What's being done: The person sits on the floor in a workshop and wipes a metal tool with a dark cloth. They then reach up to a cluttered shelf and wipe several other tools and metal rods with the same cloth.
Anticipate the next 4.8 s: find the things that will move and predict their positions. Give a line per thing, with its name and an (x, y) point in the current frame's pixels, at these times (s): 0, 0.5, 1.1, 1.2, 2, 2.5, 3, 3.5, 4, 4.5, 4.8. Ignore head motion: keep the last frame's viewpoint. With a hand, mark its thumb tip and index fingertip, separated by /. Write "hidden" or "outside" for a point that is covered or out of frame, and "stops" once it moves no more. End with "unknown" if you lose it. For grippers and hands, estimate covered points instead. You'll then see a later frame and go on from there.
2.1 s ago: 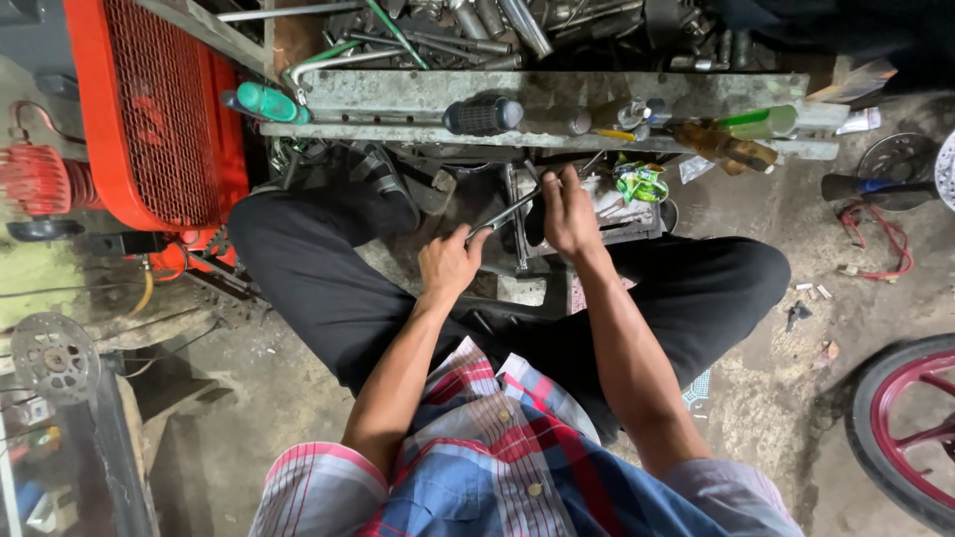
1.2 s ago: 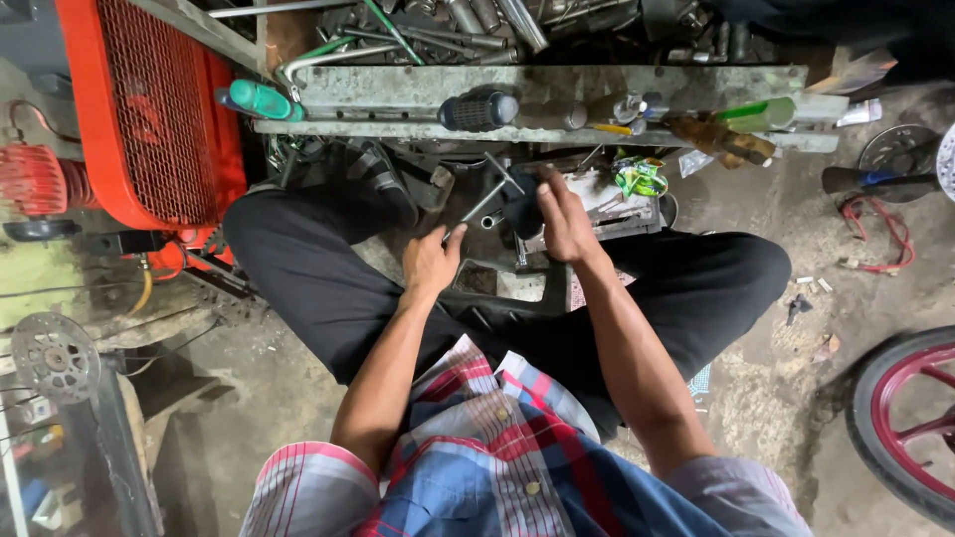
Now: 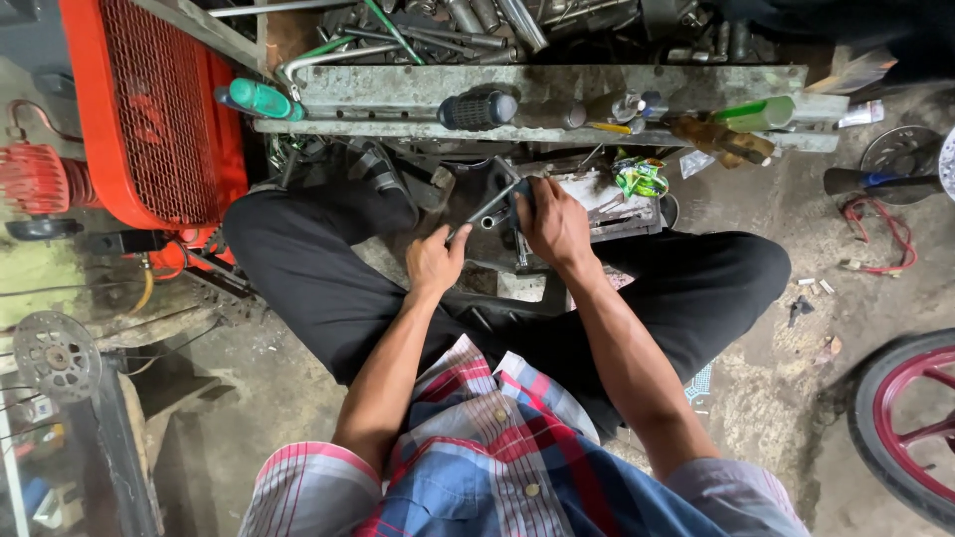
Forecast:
metal T-handle socket wrench: (483, 210) (475, 205) (474, 205) (473, 206) (493, 226) (496, 249) (498, 243) (477, 234) (487, 233) stops
dark wiping cloth: (524, 206) (529, 198) (524, 219) (521, 216) (527, 180) (550, 245) (553, 241) (565, 207) (546, 198) stops
left hand: (469, 225)/(451, 234) (464, 219)/(445, 231) (464, 217)/(455, 235) (464, 218)/(458, 232) (478, 237)/(467, 266) (480, 251)/(466, 254) (483, 244)/(467, 251) (462, 236)/(447, 255) (471, 240)/(456, 257) stops
right hand: (519, 194)/(533, 188) (522, 195)/(536, 190) (530, 204)/(536, 211) (528, 201)/(535, 213) (537, 193)/(524, 188) (528, 214)/(534, 219) (549, 198)/(539, 204) (583, 170)/(571, 172) (552, 183)/(547, 177) (538, 194)/(546, 180) (536, 195)/(546, 182)

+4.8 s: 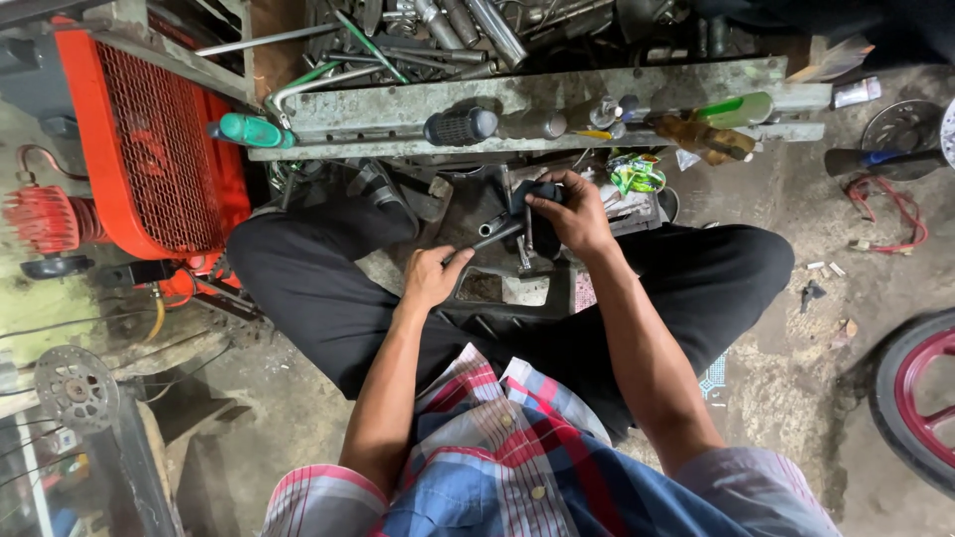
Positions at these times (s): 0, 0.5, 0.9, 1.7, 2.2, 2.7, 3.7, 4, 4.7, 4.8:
metal T-handle socket wrench: (483, 243) (470, 223) (462, 221) (493, 252) (511, 250) (502, 255) (467, 223) (466, 223) (474, 226) (475, 226)
dark wiping cloth: (537, 206) (528, 219) (547, 211) (529, 241) (541, 234) (551, 202) (534, 220) (541, 219) (536, 218) (531, 227)
left hand: (472, 250)/(456, 259) (461, 238)/(440, 242) (454, 232)/(439, 250) (476, 261)/(462, 281) (493, 258)/(479, 278) (486, 266)/(474, 287) (460, 238)/(442, 241) (455, 234)/(438, 239) (464, 239)/(444, 244) (463, 239)/(444, 244)
right hand: (528, 202)/(538, 189) (520, 206)/(529, 194) (545, 197)/(550, 185) (542, 189)/(530, 190) (551, 182)/(538, 184) (582, 165)/(568, 162) (549, 194)/(533, 177) (567, 185)/(552, 167) (524, 204)/(536, 180) (524, 203)/(541, 190)

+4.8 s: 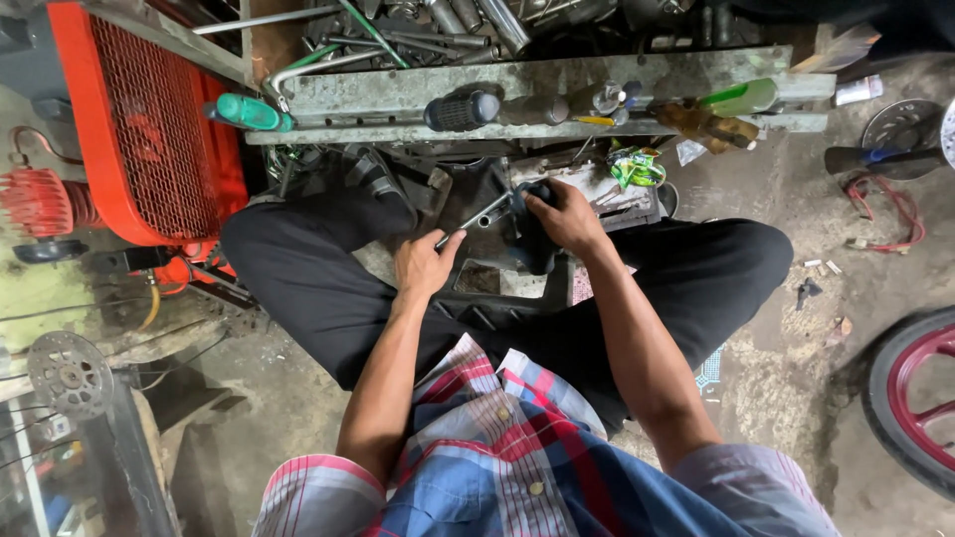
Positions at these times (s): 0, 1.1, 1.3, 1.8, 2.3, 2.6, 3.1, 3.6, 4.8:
metal T-handle socket wrench: (475, 219) (472, 219) (473, 220) (476, 218) (434, 198) (475, 226) (492, 240) (491, 238) (490, 232)
dark wiping cloth: (531, 221) (531, 216) (526, 221) (507, 222) (517, 214) (536, 196) (510, 197) (498, 207) (490, 204)
left hand: (463, 233)/(443, 238) (462, 233)/(445, 240) (462, 233)/(444, 238) (465, 235)/(447, 247) (433, 220)/(425, 241) (460, 238)/(449, 243) (477, 251)/(466, 259) (478, 250)/(479, 275) (479, 241)/(482, 269)
right hand: (525, 197)/(542, 183) (519, 202)/(551, 201) (520, 199)/(545, 201) (522, 197)/(535, 180) (538, 207)/(557, 182) (560, 175)/(575, 167) (552, 183)/(548, 165) (545, 226)/(524, 201) (526, 215)/(503, 204)

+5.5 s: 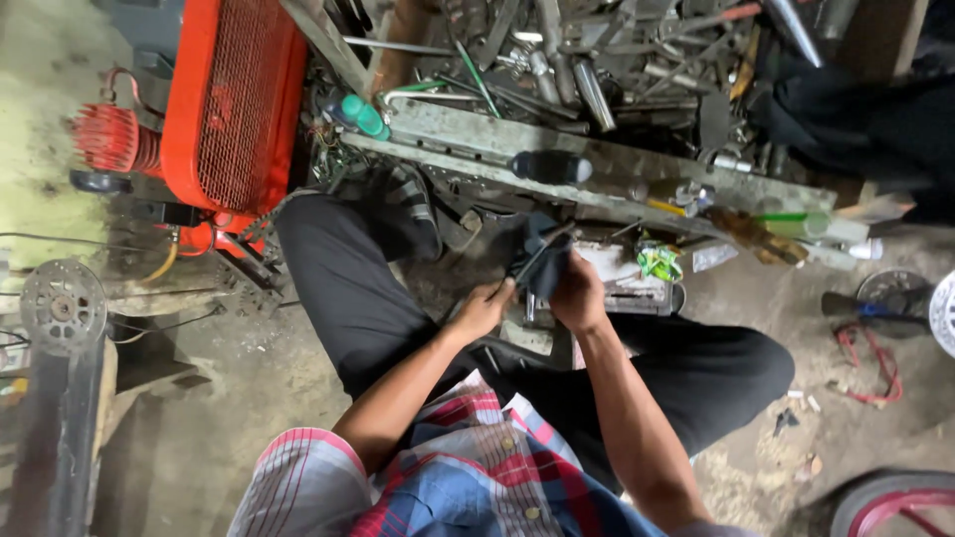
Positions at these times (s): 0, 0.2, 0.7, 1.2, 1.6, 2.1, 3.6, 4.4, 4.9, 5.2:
metal T-handle socket wrench: (527, 265) (531, 269) (536, 276) (530, 277) (554, 249) (513, 275) (470, 246) (456, 177) (409, 163) (365, 134)
dark wiping cloth: (542, 257) (535, 259) (540, 248) (554, 249) (532, 262) (507, 306) (499, 265) (527, 280) (570, 243) (549, 223)
left hand: (510, 280)/(511, 303) (510, 285)/(514, 310) (524, 289)/(535, 306) (522, 292)/(528, 291) (522, 301)/(520, 291) (506, 282)/(492, 291) (489, 257)/(490, 239) (471, 156)/(481, 173) (409, 144)/(429, 139) (364, 126)/(376, 134)
right hand: (567, 250)/(549, 239) (564, 255)/(543, 240) (573, 241)/(554, 239) (572, 243)/(557, 238) (552, 246)/(547, 259) (515, 283)/(515, 290) (503, 282)/(505, 269) (556, 256)/(546, 242) (616, 240)/(600, 201) (596, 232)/(582, 184)

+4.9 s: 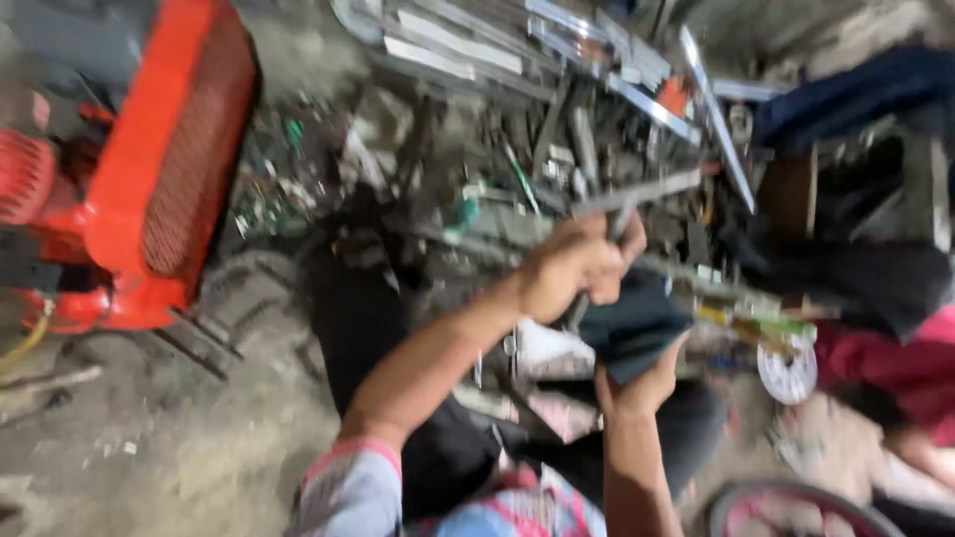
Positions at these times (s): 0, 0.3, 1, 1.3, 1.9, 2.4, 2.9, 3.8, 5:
metal T-handle socket wrench: (600, 268) (576, 241) (556, 236) (549, 240) (548, 244) (549, 255) (560, 275) (565, 271) (551, 246)
dark wiping cloth: (633, 325) (633, 311) (542, 332) (525, 351) (547, 328) (557, 320) (566, 330) (555, 330) (544, 327)
left hand: (613, 254)/(623, 250) (582, 235)/(586, 243) (555, 220)/(547, 223) (542, 221)/(534, 224) (527, 224)/(528, 246) (522, 239)/(533, 260) (538, 272)/(543, 287) (540, 265)/(553, 281) (507, 214)/(527, 243)
right hand: (686, 327)/(657, 291) (691, 324)/(663, 281) (581, 346)/(577, 296) (588, 348)/(539, 335) (564, 329)/(563, 315) (575, 323)/(570, 305) (600, 318)/(573, 315) (550, 313)/(561, 300) (605, 333)/(580, 311)

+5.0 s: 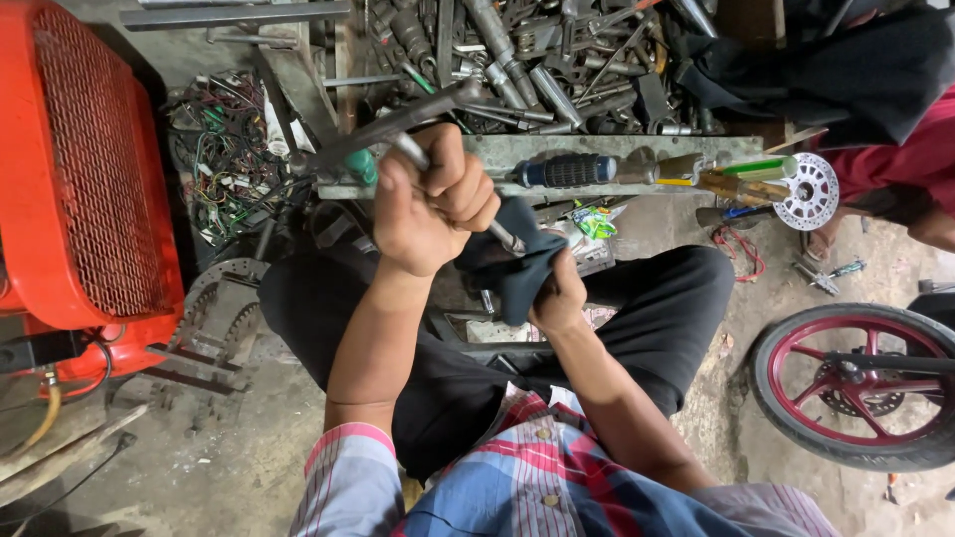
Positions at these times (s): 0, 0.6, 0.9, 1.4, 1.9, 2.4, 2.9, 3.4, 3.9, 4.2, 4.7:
metal T-handle socket wrench: (448, 186) (449, 183) (458, 191) (475, 211) (447, 213) (382, 211) outside outside outside outside outside
dark wiping cloth: (510, 263) (493, 289) (490, 284) (501, 290) (515, 292) (549, 287) (543, 292) (537, 291) (540, 294) stops
left hand: (372, 169)/(429, 190) (376, 178)/(434, 192) (413, 190)/(449, 201) (466, 230)/(468, 222) (473, 201)/(439, 222) (391, 198)/(364, 223) outside outside outside outside outside
right hand: (573, 250)/(543, 234) (516, 266)/(499, 237) (506, 264)/(499, 252) (541, 230)/(507, 241) (520, 263)/(517, 252) (567, 257)/(567, 264) (564, 247)/(545, 259) (546, 249)/(530, 263) (547, 247)/(531, 262) (549, 252)/(532, 266) (535, 268)/(531, 279)

